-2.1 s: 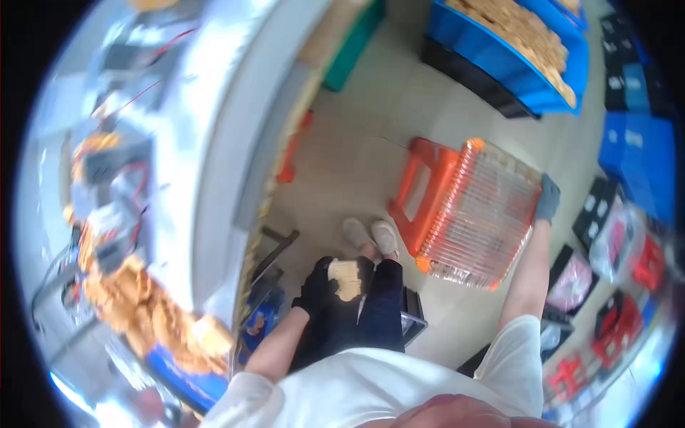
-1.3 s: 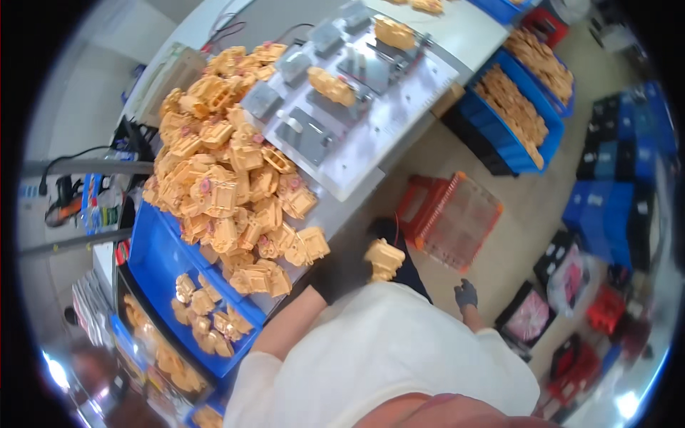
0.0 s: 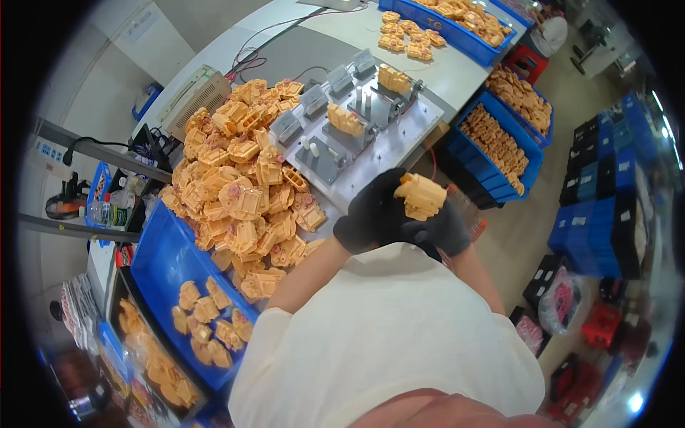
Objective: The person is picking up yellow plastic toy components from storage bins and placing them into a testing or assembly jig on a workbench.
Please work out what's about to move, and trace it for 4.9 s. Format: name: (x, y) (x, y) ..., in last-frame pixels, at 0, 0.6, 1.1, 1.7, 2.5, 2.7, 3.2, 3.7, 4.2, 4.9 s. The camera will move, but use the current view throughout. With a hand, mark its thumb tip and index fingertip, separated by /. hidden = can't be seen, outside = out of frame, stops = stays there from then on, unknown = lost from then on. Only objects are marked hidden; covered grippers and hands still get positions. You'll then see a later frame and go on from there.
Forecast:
yellow plastic gearbox: (421, 197) (377, 123) (385, 147) (410, 142) (216, 151) hidden hidden hidden hidden hidden
yellow plastic gearbox: (394, 79) (394, 79) (394, 79) (394, 79) (394, 79) (394, 79) (394, 79) (394, 79) (402, 41) (367, 29)
yellow plastic gearbox: (346, 120) (346, 120) (346, 120) (346, 120) (346, 120) (346, 120) (346, 120) (346, 120) (346, 120) (329, 115)
left hand: (402, 204)/(405, 177) (358, 179)/(361, 177) (409, 195)/(385, 194) (424, 148)/(407, 143) (229, 134)/(208, 151) (219, 147)/(204, 159) (337, 141)/(320, 136) (426, 107)/(416, 88) (430, 111)/(423, 91) (377, 145)/(359, 138)
right hand: (436, 210)/(419, 196) (388, 137)/(379, 106) (405, 139)/(377, 133) (443, 103)/(436, 97) (477, 123)/(473, 118) (471, 120)/(468, 116) (428, 118)/(425, 105) (423, 91)/(414, 75) (407, 44)/(394, 27) (329, 130)/(310, 100)

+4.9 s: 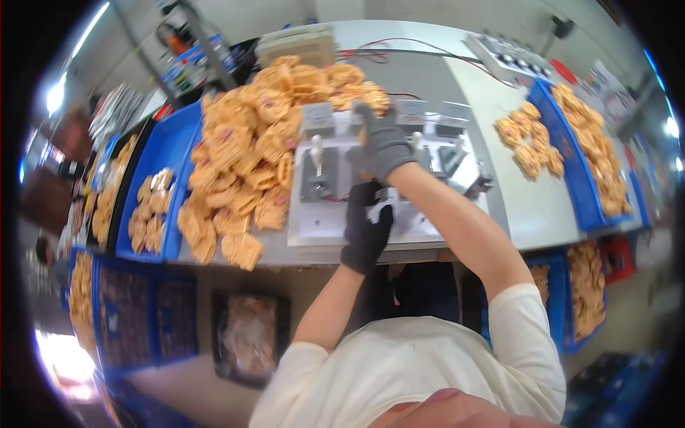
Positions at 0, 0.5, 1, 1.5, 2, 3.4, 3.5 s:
yellow plastic gearbox: (460, 62) (436, 40) (553, 202) (546, 173) stops
yellow plastic gearbox: (363, 137) (449, 6) (568, 199) (564, 174) (562, 181) stops
yellow plastic gearbox: hidden hidden hidden hidden (250, 96) (465, 138) (470, 140)
left hand: (388, 208)/(373, 184) (372, 223)/(369, 205) (367, 222)/(354, 198) (282, 158)/(273, 142) (266, 100)/(253, 95) (480, 160)/(479, 140) (484, 162)/(483, 142)
right hand: (353, 152)/(360, 109) (426, 45)/(443, 8) (561, 201)/(570, 198) (552, 167)/(562, 166) (527, 219)/(528, 205) (465, 200)/(475, 189) (465, 203)/(475, 189)

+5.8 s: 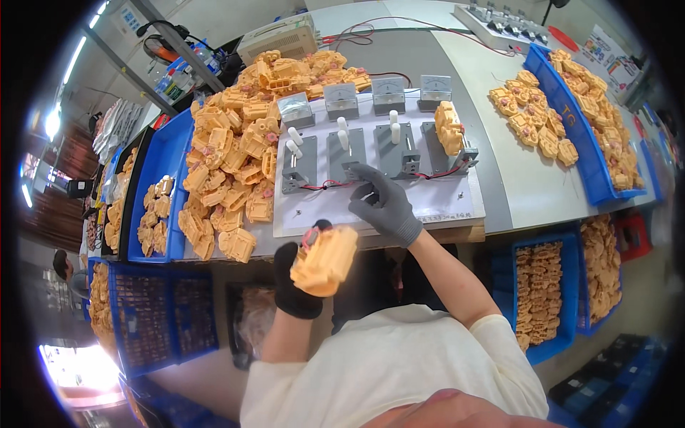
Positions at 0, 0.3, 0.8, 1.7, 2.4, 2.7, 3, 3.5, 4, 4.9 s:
yellow plastic gearbox: (324, 260) (308, 112) (340, 122) (341, 137) stops
left hand: (313, 243)/(323, 219) (288, 115)/(287, 101) (355, 131)/(347, 110) (326, 189)/(326, 177) (332, 163)/(332, 154) (331, 194)/(333, 188) (432, 196)/(433, 188) (449, 181)/(448, 172) (452, 183)/(452, 175) (460, 188)/(457, 168)
right hand: (356, 205)/(352, 171) (359, 208)/(351, 182) (359, 208)/(351, 181) (365, 196)/(366, 186) (369, 196)/(365, 187) (433, 207)/(434, 194) (460, 191)/(463, 191) (461, 195)/(465, 189) stops

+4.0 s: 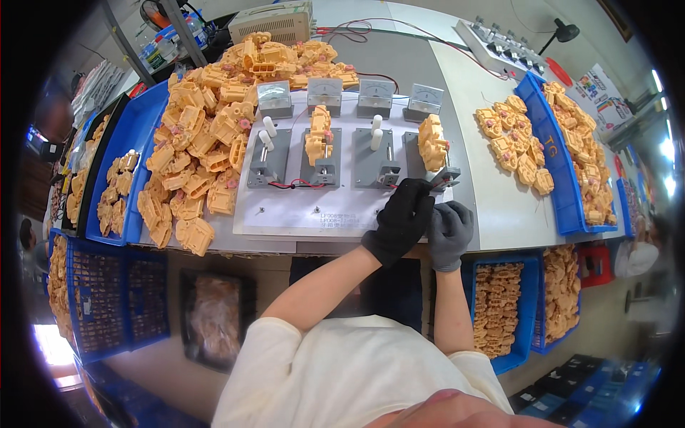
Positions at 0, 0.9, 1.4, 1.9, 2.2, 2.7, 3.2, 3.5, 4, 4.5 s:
yellow plastic gearbox: (432, 142) (432, 142) (432, 142) (431, 134) (507, 92) (529, 167) (535, 167) (539, 167) (546, 167) (546, 167)
yellow plastic gearbox: (195, 235) (195, 235) (195, 235) (195, 235) (195, 235) (195, 235) (202, 227) (195, 244) (336, 227) (258, 191)
left hand: (427, 199)/(428, 190) (435, 205)/(435, 185) (452, 216)/(450, 177) (431, 214)/(438, 190) (435, 211)/(439, 183) (264, 218)/(255, 203) (202, 225)/(182, 231) (183, 247)/(187, 238) (302, 236)/(290, 199) (237, 225)/(268, 195)
right hand: (434, 212)/(438, 207) (435, 213)/(440, 206) (440, 214)/(447, 197) (416, 154)/(421, 121) (500, 108)/(510, 93) (542, 158)/(548, 148) (469, 185)/(471, 164) (441, 204)/(446, 185) (339, 249)/(354, 209) (365, 228)/(357, 213)

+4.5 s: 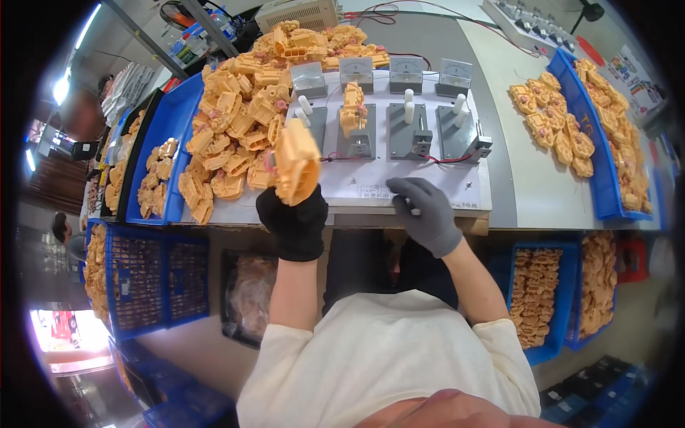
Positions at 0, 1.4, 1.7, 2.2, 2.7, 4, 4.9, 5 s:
yellow plastic gearbox: (294, 162) (467, 114) stops
yellow plastic gearbox: (190, 187) (190, 187) (190, 187) (190, 187) (190, 187) (339, 216) (342, 189) (353, 183)
left hand: (274, 192)/(303, 164) (481, 142)/(476, 105) (451, 194)/(451, 180) (381, 232)/(379, 224) (214, 189)/(194, 195) (330, 220)/(319, 177) (309, 184)/(330, 158) (323, 177)/(339, 156)
right hand: (400, 198)/(391, 183) (464, 167)/(484, 148) (463, 182)/(482, 158) (367, 182)/(366, 175) (368, 174)/(369, 160) (364, 226)/(358, 194) (354, 192)/(354, 171) (354, 199)/(357, 172)

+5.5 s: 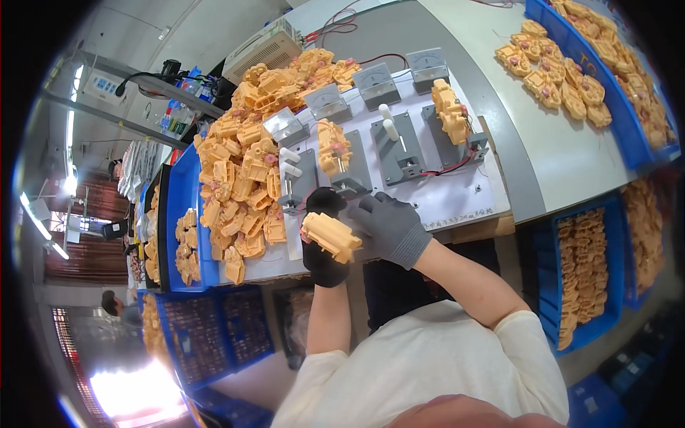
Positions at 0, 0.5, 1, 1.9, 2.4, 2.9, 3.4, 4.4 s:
yellow plastic gearbox: (333, 148) (333, 148) (333, 148) (306, 230) (181, 248) hidden hidden hidden
yellow plastic gearbox: (331, 236) (333, 235) (371, 226) (311, 263) (181, 255) (190, 223) (311, 121) (332, 148)
left hand: (308, 232)/(319, 199) (305, 236)/(317, 201) (325, 228)/(338, 204) (280, 265)/(303, 208) (177, 261)/(176, 248) (178, 237)/(178, 226) (330, 130)/(313, 113) (319, 222)/(306, 217)
right hand: (357, 235)/(356, 216) (358, 236)/(357, 217) (367, 215)/(363, 205) (299, 229)/(277, 187) (380, 208)/(366, 175) (366, 206)/(359, 173) (364, 213)/(357, 191) (373, 199)/(380, 193)

